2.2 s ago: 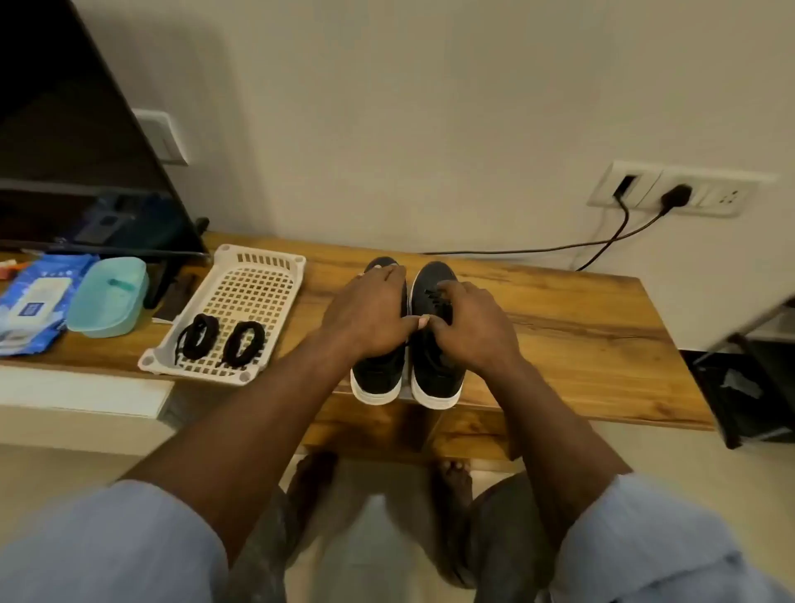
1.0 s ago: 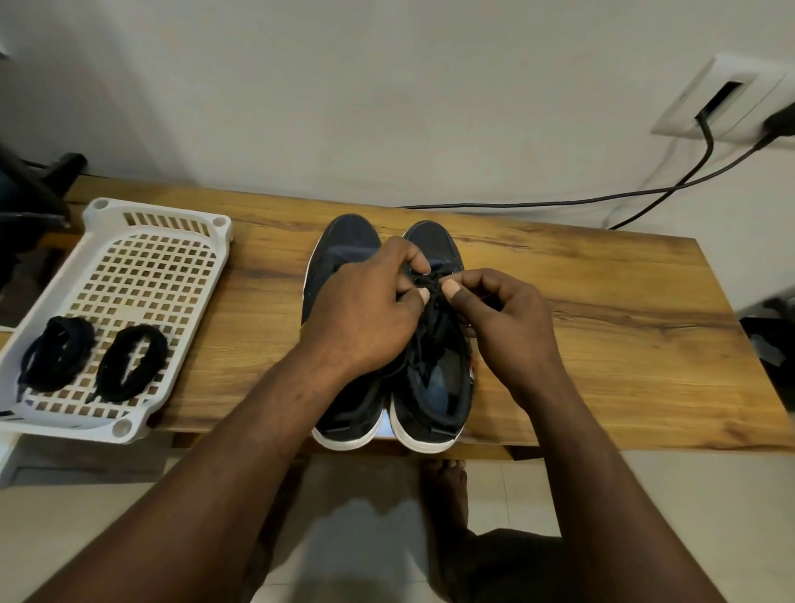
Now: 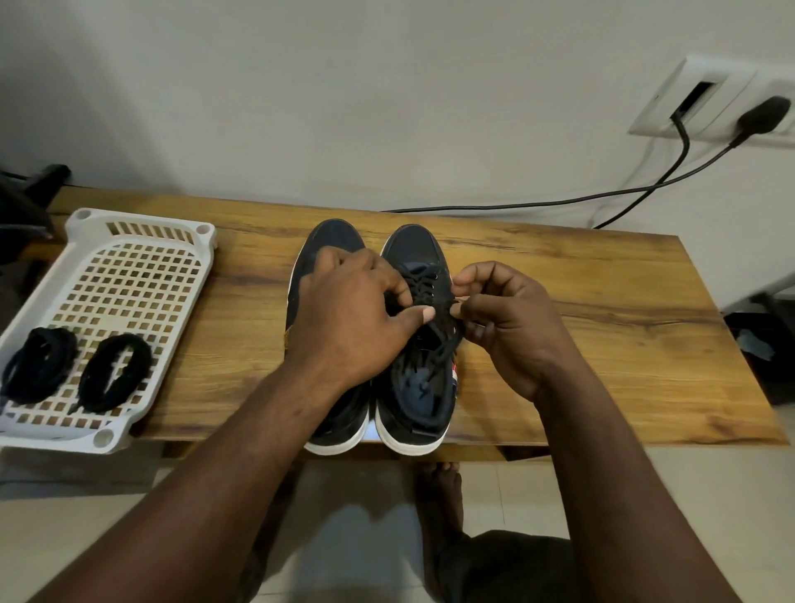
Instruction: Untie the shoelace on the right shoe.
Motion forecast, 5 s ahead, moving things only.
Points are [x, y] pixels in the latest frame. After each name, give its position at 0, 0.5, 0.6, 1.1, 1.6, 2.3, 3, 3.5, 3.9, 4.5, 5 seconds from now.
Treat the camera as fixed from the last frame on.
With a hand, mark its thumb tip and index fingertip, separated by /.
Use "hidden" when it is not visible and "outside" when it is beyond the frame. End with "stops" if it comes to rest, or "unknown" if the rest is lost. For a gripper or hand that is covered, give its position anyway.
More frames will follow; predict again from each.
black shoelace: [429, 302] [431, 300] [427, 297] [429, 301] [436, 299] [426, 296] [421, 293] [419, 286] [430, 296] [426, 285] [427, 288]
left hand: [433, 300]/[408, 305] [401, 278]/[404, 285] [399, 279]/[406, 278] [412, 295]/[409, 298] [406, 283]/[397, 297] [384, 243]/[387, 271] [412, 296]/[403, 285] [385, 264]/[384, 226] [420, 301]/[415, 295] [414, 303]/[408, 301] [416, 304]/[408, 304]
right hand: [455, 309]/[455, 283] [458, 281]/[467, 284] [447, 290]/[454, 291] [450, 293]/[456, 311] [473, 260]/[465, 296] [532, 237]/[508, 265] [443, 315]/[458, 331] [494, 263]/[503, 257] [454, 287]/[463, 278] [421, 309]/[427, 307] [442, 296]/[444, 293]

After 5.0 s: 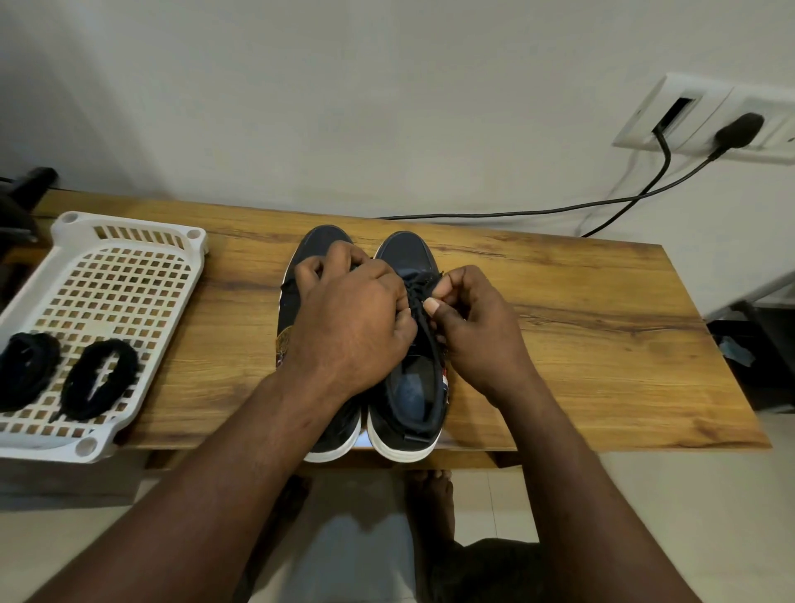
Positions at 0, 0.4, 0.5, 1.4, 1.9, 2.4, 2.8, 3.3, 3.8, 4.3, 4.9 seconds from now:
black shoelace: [420, 293] [422, 292] [423, 293] [436, 312] [416, 295] [404, 290] [415, 290] [424, 290] [416, 290] [409, 287] [399, 286]
left hand: [409, 309]/[400, 309] [404, 309]/[395, 312] [403, 308]/[394, 312] [407, 304]/[401, 304] [390, 283]/[408, 262] [376, 288]/[368, 218] [423, 306]/[415, 284] [403, 302]/[423, 288] [393, 259]/[386, 255] [392, 271]/[391, 278] [380, 236]/[386, 226]
right hand: [434, 302]/[436, 298] [441, 298]/[430, 305] [445, 300]/[433, 311] [487, 281]/[487, 290] [437, 294]/[444, 300] [427, 293]/[436, 307] [419, 331]/[427, 305] [449, 312]/[455, 296] [439, 317]/[443, 298] stops

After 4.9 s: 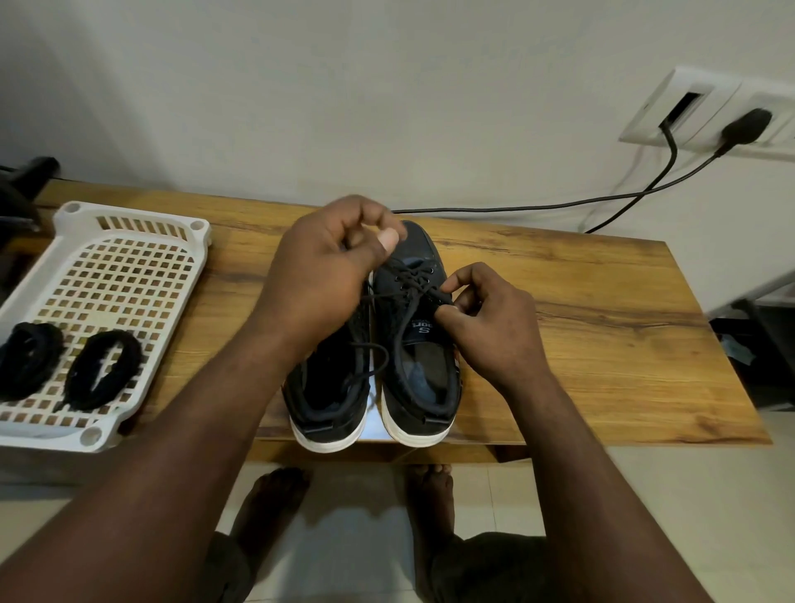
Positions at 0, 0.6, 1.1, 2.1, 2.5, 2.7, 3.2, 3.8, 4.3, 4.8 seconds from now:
black shoelace: [405, 279] [428, 284] [412, 279] [426, 285] [414, 276] [422, 272] [413, 274] [409, 279] [416, 281] [424, 277]
left hand: [386, 228]/[393, 218] [416, 278]/[411, 275] [391, 278]/[399, 261] [398, 287]/[398, 271] [381, 288]/[391, 268] [382, 290]/[392, 271] [385, 289]/[392, 271] [382, 290]/[389, 273] [381, 289]/[393, 276] [397, 294]/[413, 270]
right hand: [442, 309]/[445, 290] [443, 308]/[446, 290] [434, 304]/[441, 280] [489, 291]/[484, 272] [415, 296]/[414, 288] [472, 255]/[457, 266] [420, 285]/[462, 272] [433, 288]/[456, 261] [411, 302]/[418, 286] [454, 275]/[472, 262]

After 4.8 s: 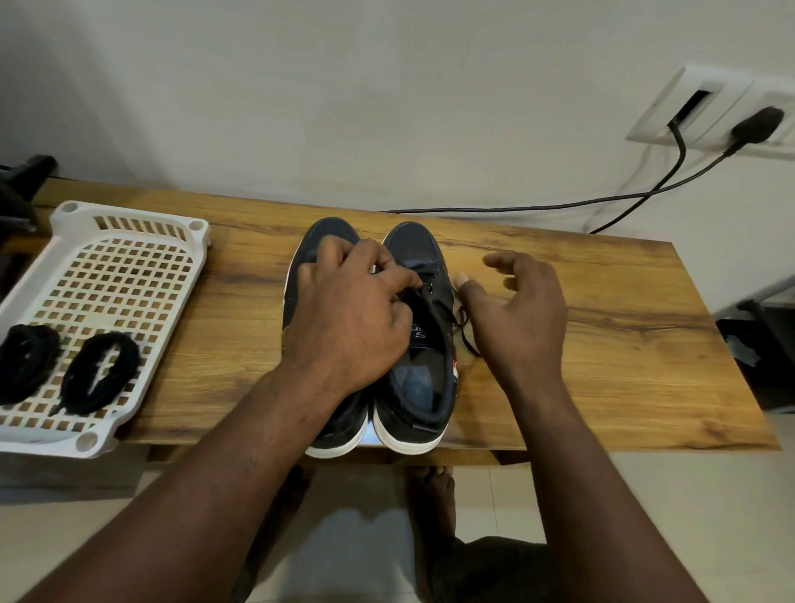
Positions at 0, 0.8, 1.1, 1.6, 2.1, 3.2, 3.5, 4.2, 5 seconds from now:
black shoelace: [426, 280] [440, 293] [430, 280] [408, 272] [425, 288] [406, 281] [416, 276] [423, 281] [415, 275]
left hand: [399, 297]/[415, 272] [432, 298]/[425, 282] [395, 264]/[405, 251] [378, 211]/[381, 186] [413, 289]/[397, 295] [375, 230]/[380, 231] [422, 291]/[403, 285] [395, 296]/[378, 294] [379, 287]/[386, 303]
right hand: [457, 278]/[476, 265] [462, 311]/[466, 287] [461, 309]/[464, 288] [452, 306]/[456, 290] [451, 304]/[455, 289] [448, 303]/[454, 290] [433, 300]/[429, 269] [468, 271]/[474, 285] [464, 269]/[462, 274]

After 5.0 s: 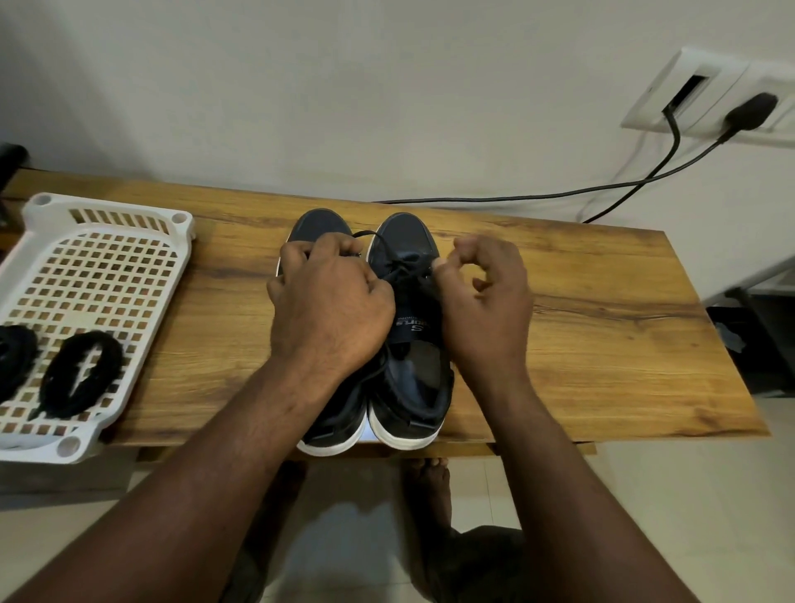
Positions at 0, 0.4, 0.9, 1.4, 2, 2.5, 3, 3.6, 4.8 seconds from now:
black shoelace: [409, 267] [404, 267] [399, 268] [398, 267] [417, 261] [427, 268] [429, 266] [421, 265] [410, 269]
left hand: [372, 280]/[380, 296] [376, 282]/[380, 293] [375, 281]/[382, 284] [379, 281]/[381, 281] [399, 280]/[418, 250] [394, 279]/[416, 261] [403, 240]/[400, 243] [414, 265]/[411, 256] [360, 205]/[368, 212]
right hand: [459, 261]/[458, 266] [426, 272]/[426, 273] [411, 282]/[416, 282] [406, 294]/[417, 289] [426, 280]/[440, 266] [457, 290]/[452, 284] stops

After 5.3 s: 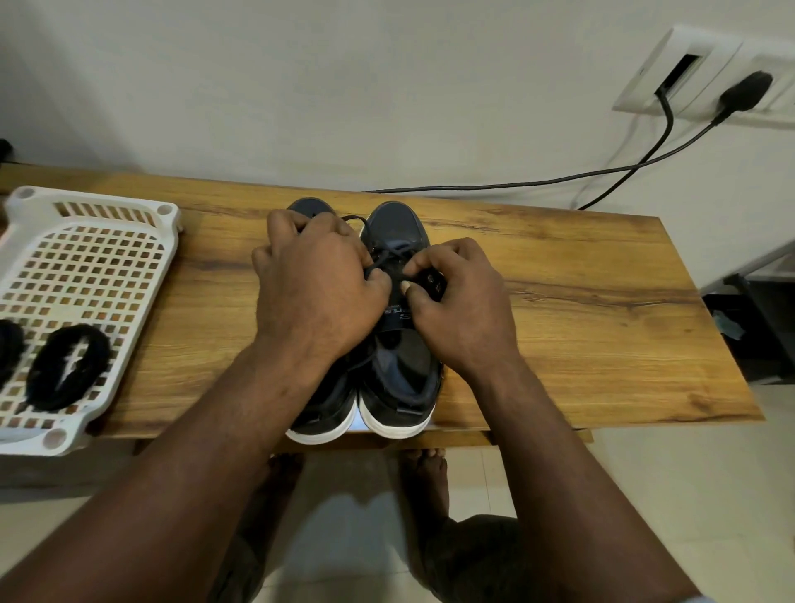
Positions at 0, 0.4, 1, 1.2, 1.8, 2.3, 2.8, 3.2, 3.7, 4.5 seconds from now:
black shoelace: [391, 257] [410, 257] [379, 255] [401, 253] [402, 249] [380, 253] [401, 253] [412, 253] [414, 253] [402, 253]
left hand: [378, 268]/[364, 268] [367, 271]/[361, 275] [357, 271]/[362, 277] [357, 272]/[363, 280] [360, 271]/[362, 274] [362, 269]/[364, 273] [373, 267]/[385, 229] [392, 265]/[401, 245] [413, 267]/[404, 259] [385, 243]/[385, 242]
right hand: [407, 282]/[405, 273] [473, 245]/[472, 254] [399, 261]/[403, 263] [473, 241]/[468, 236] [452, 225]/[447, 235] [410, 250]/[406, 265] [440, 256]/[455, 235] [449, 274]/[446, 256] [451, 277]/[446, 263] [451, 276]/[446, 264]

